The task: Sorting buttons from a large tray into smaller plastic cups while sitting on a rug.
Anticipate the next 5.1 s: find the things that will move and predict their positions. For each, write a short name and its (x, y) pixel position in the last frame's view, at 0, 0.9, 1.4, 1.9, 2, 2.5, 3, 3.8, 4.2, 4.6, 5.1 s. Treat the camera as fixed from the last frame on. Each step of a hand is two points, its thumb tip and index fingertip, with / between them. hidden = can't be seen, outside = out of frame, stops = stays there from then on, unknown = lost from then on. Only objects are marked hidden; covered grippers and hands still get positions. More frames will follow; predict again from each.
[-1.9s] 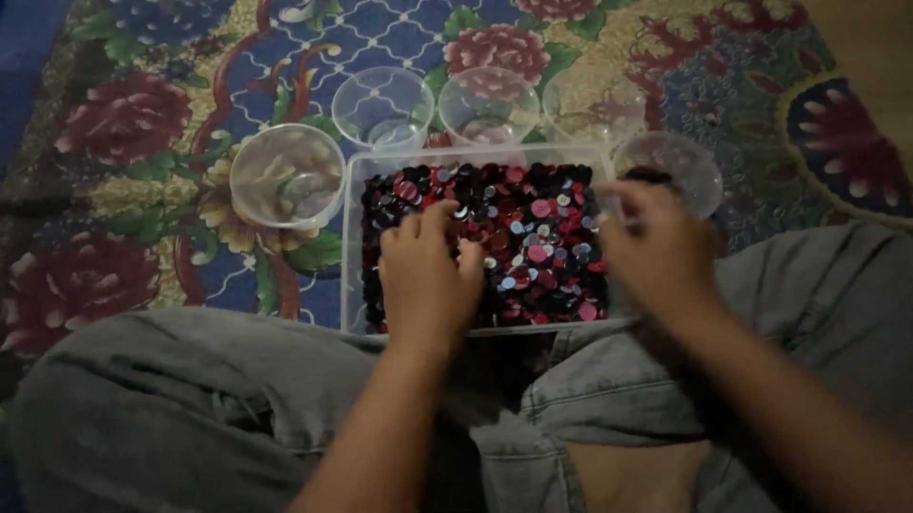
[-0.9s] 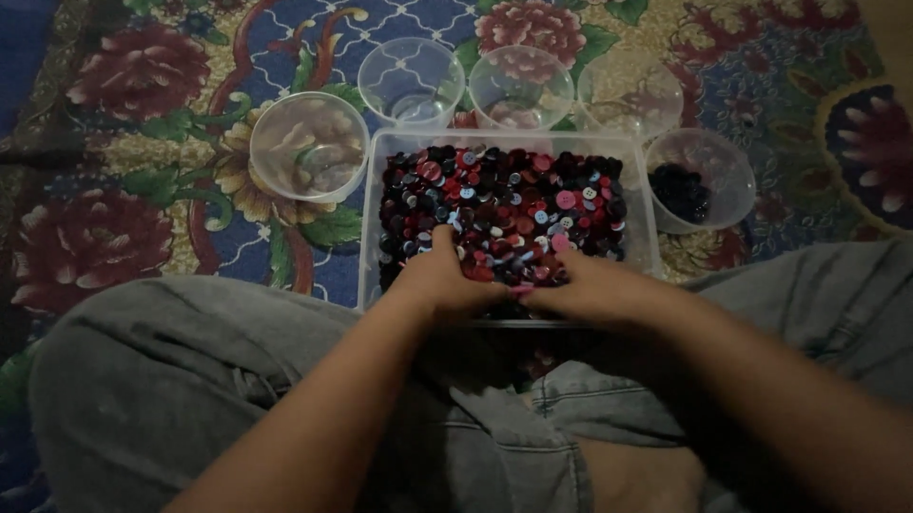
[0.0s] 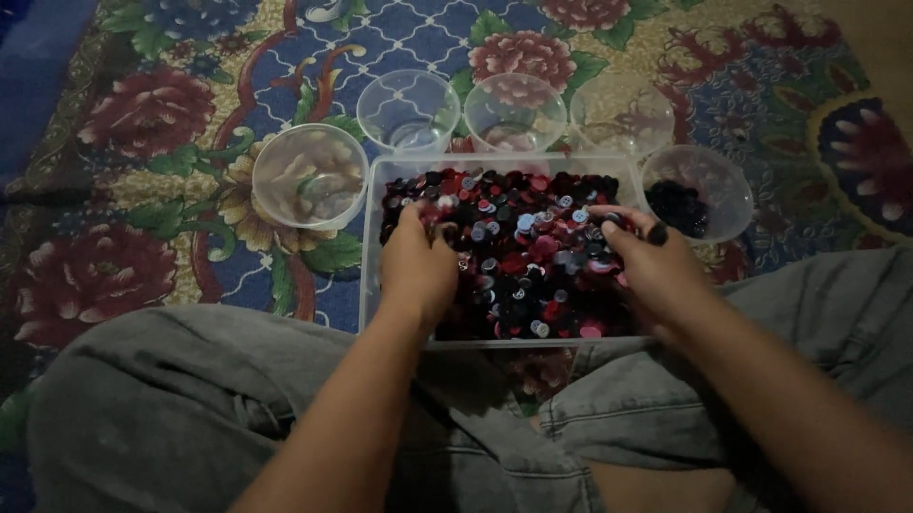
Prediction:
left hand: (440, 228)/(433, 213) (487, 246)/(482, 258) (462, 233)/(470, 217) (487, 237)/(488, 222) (494, 242)/(496, 224) (493, 243)/(493, 228) (480, 249)/(472, 229) (445, 259)/(436, 238) (448, 252)/(447, 236) (485, 273)/(472, 252) (506, 296)/(497, 270)
right hand: (596, 226)/(589, 212) (575, 264)/(581, 236) (563, 262)/(564, 233) (572, 247)/(576, 238) (576, 246)/(577, 234) (590, 236)/(603, 225) (687, 209)/(687, 181) (588, 286)/(562, 266) (570, 267)/(564, 247) (550, 240)/(558, 224) (561, 232)/(558, 215)

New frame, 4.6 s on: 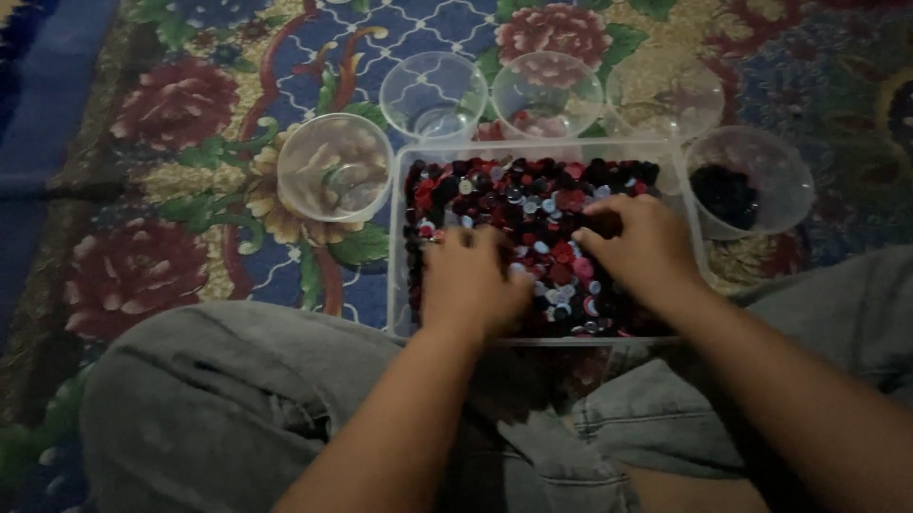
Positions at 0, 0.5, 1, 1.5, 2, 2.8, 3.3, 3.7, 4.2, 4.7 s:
left hand: (518, 273)/(503, 251) (540, 298)/(530, 270) (533, 295)/(525, 272) (518, 302)/(515, 274) (512, 292)/(470, 268) (501, 248)/(484, 209) (497, 246)/(507, 216) (527, 254)/(528, 234) (544, 262)/(534, 247) (547, 256)/(543, 251)
right hand: (585, 238)/(593, 221) (598, 231)/(594, 213) (617, 241)/(628, 223) (720, 190)/(729, 187) (590, 318)/(594, 316) (595, 251)/(601, 231) (598, 257)/(592, 238) (584, 273)/(587, 263) (643, 225)/(650, 220) (643, 235)/(649, 222)

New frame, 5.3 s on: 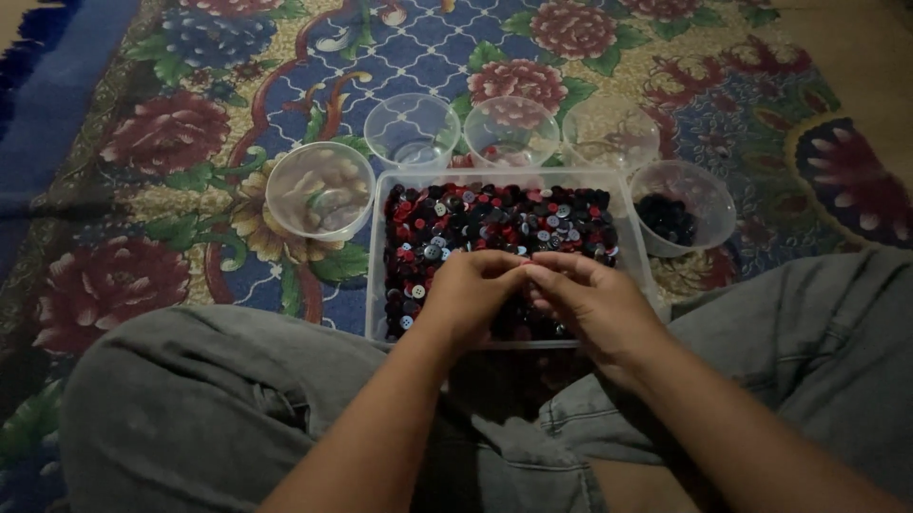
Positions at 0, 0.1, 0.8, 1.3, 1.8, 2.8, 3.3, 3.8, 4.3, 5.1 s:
left hand: (530, 276)/(532, 271) (526, 283)/(527, 274) (514, 269)/(514, 262) (453, 261)/(437, 248) (476, 272)/(466, 257) (474, 250)/(465, 244) (468, 231)/(463, 212) (477, 231)/(472, 225) (502, 262)/(490, 245) (534, 294)/(537, 271)
right hand: (532, 271)/(536, 259) (533, 277)/(534, 265) (574, 254)/(583, 240) (617, 235)/(609, 212) (508, 320)/(492, 304) (536, 252)/(537, 242) (487, 235)/(488, 206) (513, 253)/(511, 245) (557, 267)/(558, 244) (533, 278)/(536, 265)

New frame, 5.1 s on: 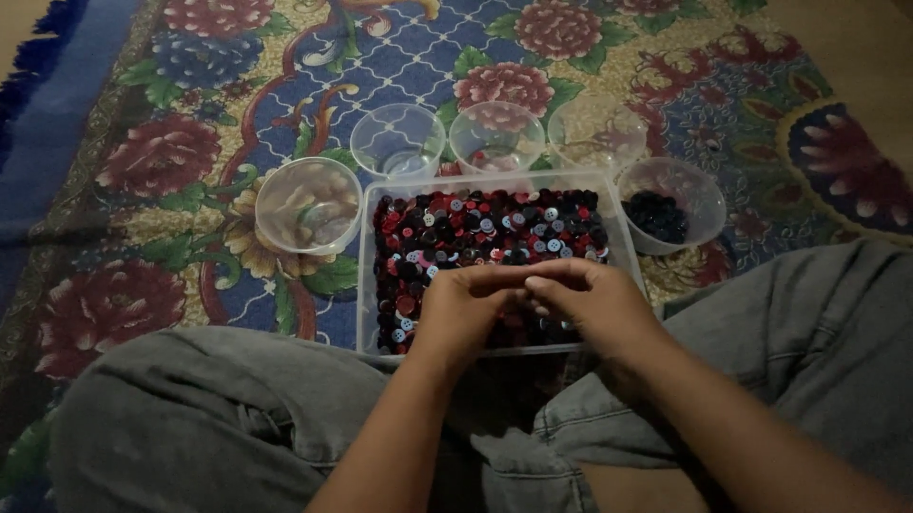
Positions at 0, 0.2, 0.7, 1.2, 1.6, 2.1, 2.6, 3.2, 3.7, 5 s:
left hand: (530, 300)/(532, 276) (535, 292)/(524, 255) (466, 283)/(464, 263) (473, 297)/(430, 267) (483, 291)/(433, 263) (476, 287)/(432, 262) (481, 284)/(445, 266) (492, 284)/(442, 270) (502, 290)/(449, 281) (500, 323)/(475, 310)
right hand: (528, 283)/(532, 270) (566, 254)/(570, 249) (587, 250)/(582, 221) (541, 287)/(532, 264) (545, 303)/(548, 279) (555, 298)/(541, 291) (559, 295)/(543, 296) (561, 304)/(546, 306) (552, 300)/(540, 301) (549, 362)/(543, 318)

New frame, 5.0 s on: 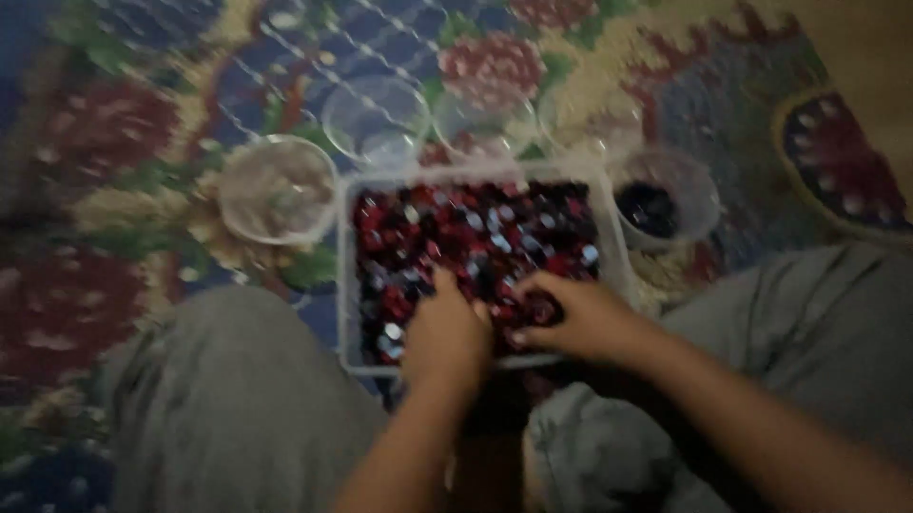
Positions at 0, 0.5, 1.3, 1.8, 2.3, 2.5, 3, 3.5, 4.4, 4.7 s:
left hand: (473, 306)/(450, 292) (461, 302)/(442, 285) (462, 277)/(454, 295) (466, 294)/(457, 280) (492, 290)/(484, 275) (496, 290)/(485, 271) (500, 264)/(502, 264) (550, 291)/(539, 286) (541, 290)/(534, 283) (537, 292)/(532, 279)
right hand: (519, 344)/(516, 301) (539, 315)/(528, 295) (560, 276)/(546, 273) (562, 288)/(543, 273) (516, 284)/(511, 271) (528, 278)/(526, 265) (624, 220)/(621, 216) (568, 278)/(559, 259) (583, 273)/(583, 242) (573, 299)/(574, 289)

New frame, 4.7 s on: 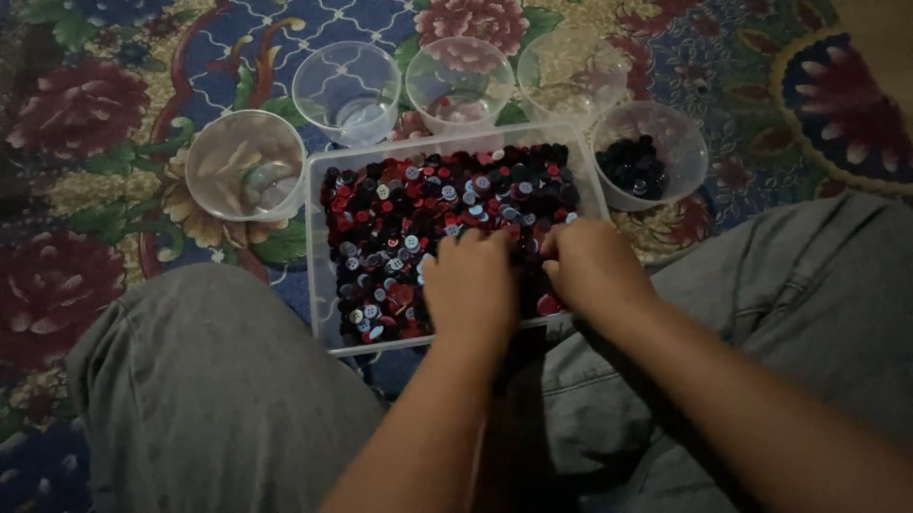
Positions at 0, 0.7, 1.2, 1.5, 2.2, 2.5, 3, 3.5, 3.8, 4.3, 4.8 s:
small dark button: hidden (470, 253) (481, 260) (506, 255) hidden hidden hidden hidden hidden hidden hidden
left hand: (510, 263)/(505, 250) (461, 262)/(467, 254) (474, 267)/(481, 257) (487, 282)/(485, 264) (562, 199)/(550, 210) (593, 201)/(574, 185) (435, 280)/(428, 257) (470, 320)/(406, 270) (501, 309)/(425, 250) (445, 213)/(388, 178) (428, 243)/(427, 224)
right hand: (550, 268)/(552, 258) (535, 267)/(534, 264) (503, 273)/(491, 255) (523, 264)/(515, 252) (577, 265)/(565, 251) (538, 298)/(533, 291) (525, 285)/(533, 245) (499, 298)/(537, 287) (488, 257)/(489, 292) (525, 175)/(524, 166) (547, 257)/(538, 236)

